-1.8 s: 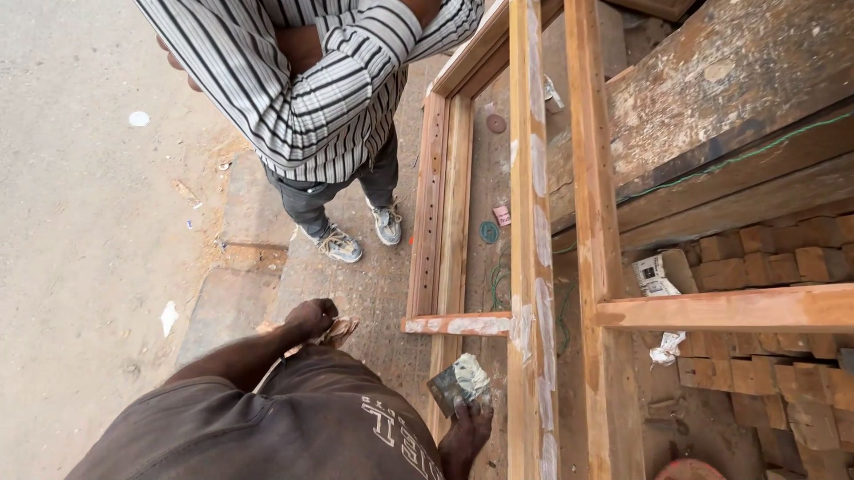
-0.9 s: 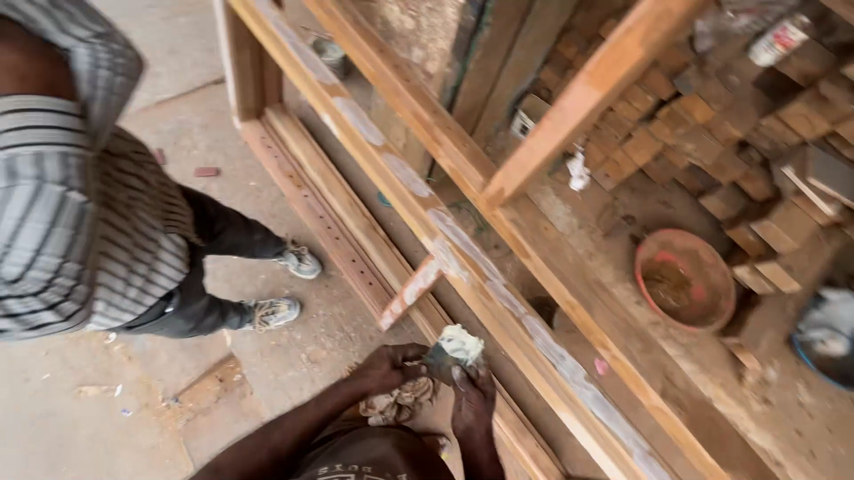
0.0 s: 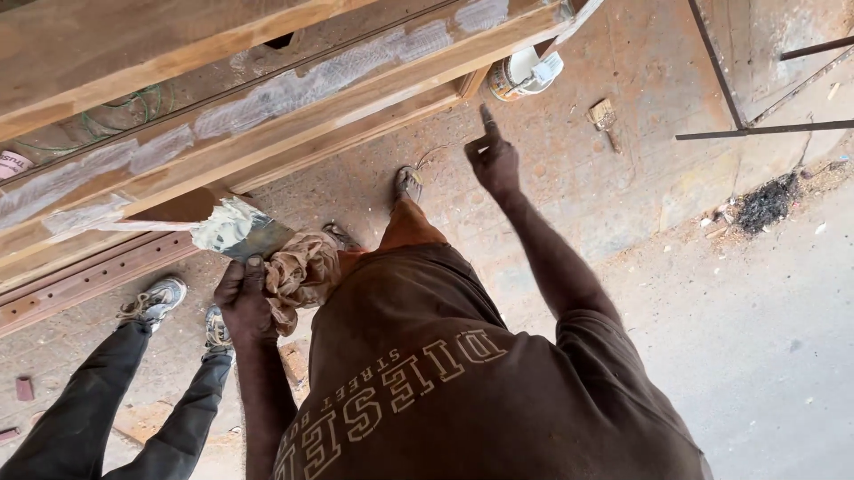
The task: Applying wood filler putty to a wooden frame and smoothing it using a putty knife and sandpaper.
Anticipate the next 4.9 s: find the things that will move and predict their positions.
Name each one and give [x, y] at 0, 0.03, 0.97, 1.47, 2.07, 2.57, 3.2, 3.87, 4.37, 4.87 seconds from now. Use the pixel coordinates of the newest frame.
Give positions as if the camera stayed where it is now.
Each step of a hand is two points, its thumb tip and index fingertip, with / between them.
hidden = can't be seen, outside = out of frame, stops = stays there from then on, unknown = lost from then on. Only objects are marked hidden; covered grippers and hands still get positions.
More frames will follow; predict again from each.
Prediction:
flat metal putty knife: [243, 232] [245, 230] [253, 241] [186, 312] [159, 360] [151, 366] [154, 366] [177, 366] [182, 355] [184, 340]
crumpled brown rag: [302, 273] [305, 271] [322, 271] [266, 323] [241, 359] [234, 364] [234, 365] [252, 367] [255, 362] [255, 349]
left hand: [258, 260]/[262, 254] [260, 259]/[265, 253] [279, 259]/[294, 266] [215, 325]/[222, 316] [191, 368]/[206, 361] [182, 375]/[191, 365] [182, 377]/[196, 368] [211, 371]/[225, 368] [210, 366]/[227, 366] [205, 355]/[219, 354]
right hand: [466, 149]/[485, 106] [483, 140]/[505, 96] unknown

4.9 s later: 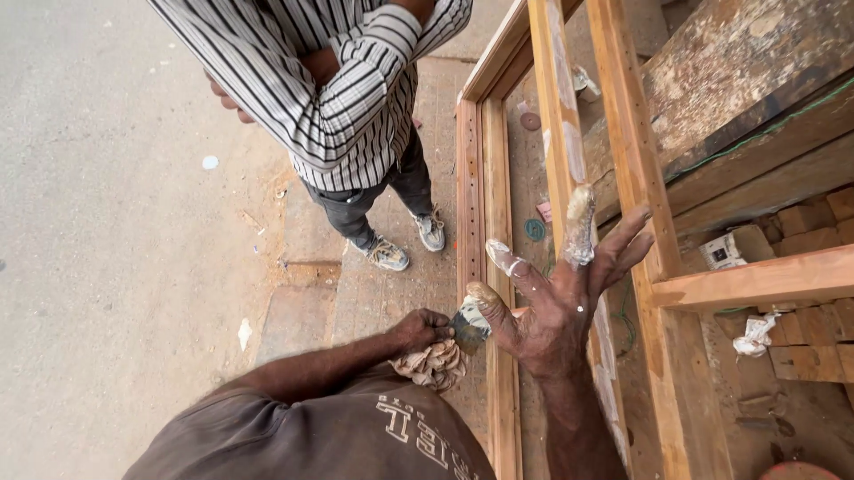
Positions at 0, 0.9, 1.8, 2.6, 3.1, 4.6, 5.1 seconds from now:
flat metal putty knife: [471, 324] [470, 311] outside hidden hidden outside outside
crumpled brown rag: [432, 364] [428, 361] outside [434, 394] [447, 408] [416, 377] [388, 343]
left hand: [452, 329]/[442, 334] [442, 333]/[442, 331] outside [459, 382]/[447, 380] [471, 397]/[462, 394] [420, 373]/[422, 372] [397, 319]/[390, 326]
right hand: [483, 296]/[505, 244] [424, 292]/[442, 246] outside outside outside outside outside

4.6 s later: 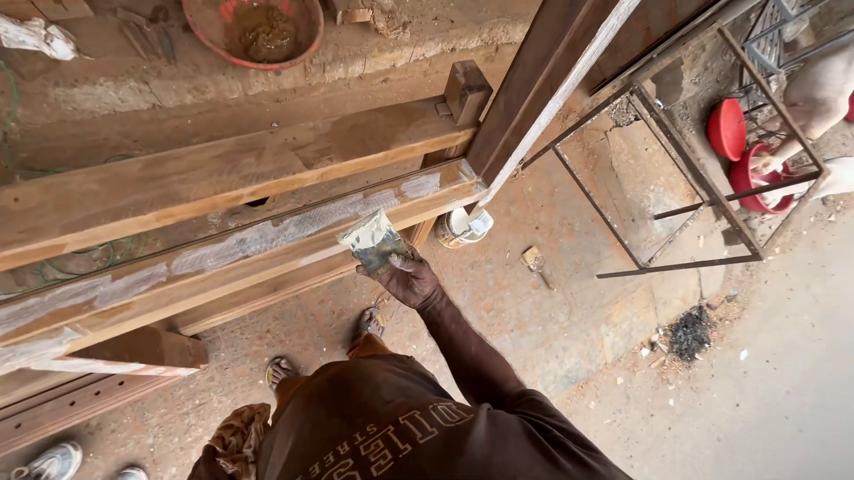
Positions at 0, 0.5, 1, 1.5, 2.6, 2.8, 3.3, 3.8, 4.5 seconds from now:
flat metal putty knife: [375, 243] [311, 263] [260, 239] [271, 253] [123, 357] [104, 367] [87, 381] [92, 374] [110, 368]
crumpled brown rag: [240, 435] outside outside outside outside outside outside outside outside
left hand: [233, 434]/[233, 430] outside outside outside outside outside outside outside outside
right hand: [394, 258]/[375, 236] [323, 281]/[317, 262] [263, 256]/[253, 243] [273, 263]/[264, 251] [146, 363]/[122, 351] [129, 372]/[99, 363] [112, 385]/[78, 375] [120, 380]/[108, 367] [132, 378]/[127, 364]

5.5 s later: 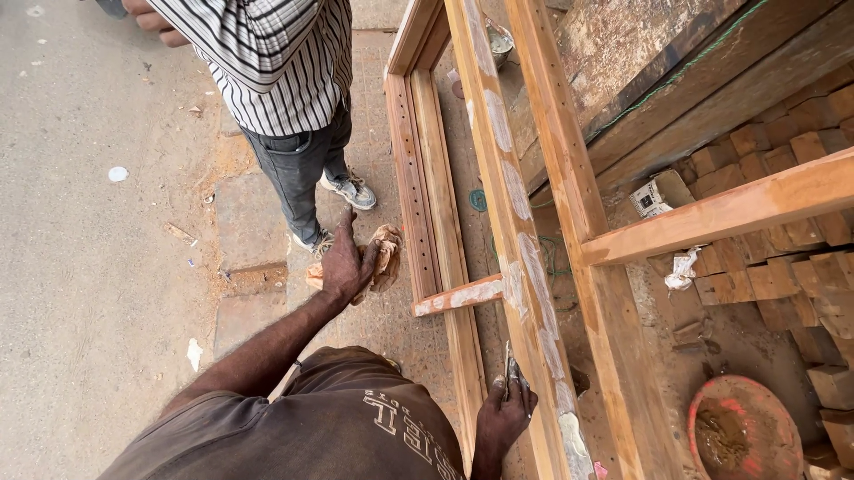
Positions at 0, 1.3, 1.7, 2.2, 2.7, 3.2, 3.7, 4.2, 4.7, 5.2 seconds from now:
flat metal putty knife: [508, 367] [494, 365] [501, 368] [498, 374] [603, 380] [567, 366] [540, 361] [504, 360] stops
crumpled brown rag: [380, 260] [369, 273] [396, 224] [419, 270] [360, 290] [291, 342] [308, 339] [303, 338] [308, 334] [310, 332]
left hand: [378, 243]/[345, 207] [366, 245]/[330, 213] [374, 210]/[339, 186] [418, 274]/[407, 229] [370, 281]/[358, 241] [304, 320]/[287, 301] [318, 315]/[299, 300] [313, 321]/[295, 312] [320, 318]/[302, 308] [318, 319]/[303, 311]
right hand: [501, 381]/[508, 377] [490, 373]/[499, 364] [495, 385]/[502, 379] [495, 387]/[503, 383] [605, 397]/[623, 383] [574, 371]/[579, 365] [546, 363]/[536, 363] [514, 367]/[512, 372] stops

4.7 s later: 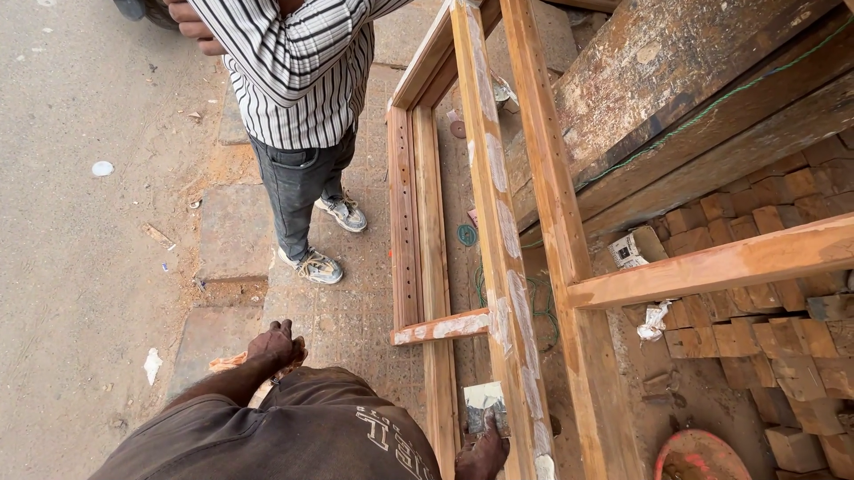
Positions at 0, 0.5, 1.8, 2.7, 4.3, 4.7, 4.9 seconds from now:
flat metal putty knife: [484, 405] [482, 404] [478, 404] [471, 397] outside outside outside
crumpled brown rag: [290, 357] [291, 356] [238, 365] [231, 351] [343, 438] [335, 442] [333, 447]
left hand: [304, 342]/[286, 329] [302, 342]/[286, 333] [304, 346]/[288, 337] [309, 353]/[293, 341] [370, 430]/[365, 404] [360, 430]/[351, 408] [360, 432]/[353, 413]
right hand: [493, 412]/[494, 416] [491, 413]/[491, 421] [486, 410]/[486, 421] [485, 420]/[486, 420] outside unknown

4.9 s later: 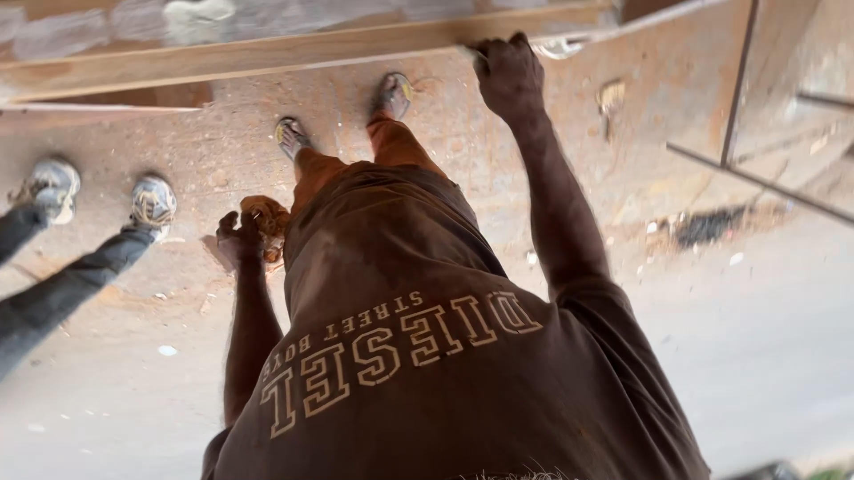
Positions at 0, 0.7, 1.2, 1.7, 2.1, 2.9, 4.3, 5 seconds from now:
flat metal putty knife: [474, 52] [244, 98] [124, 65] [144, 117] outside outside [39, 103] outside
crumpled brown rag: [267, 227] [237, 262] [214, 284] [236, 284] [221, 289] [139, 253] [112, 271] [36, 251]
left hand: [246, 207]/[234, 210] [208, 262]/[221, 265] [185, 291]/[200, 289] [209, 288]/[225, 289] [204, 295]/[217, 290] [106, 260]/[129, 261] [90, 270]/[78, 261] outside
right hand: [490, 52]/[484, 43] [249, 103]/[239, 83] [150, 79]/[127, 62] [143, 118]/[140, 105] outside outside [23, 88]/[22, 80] outside

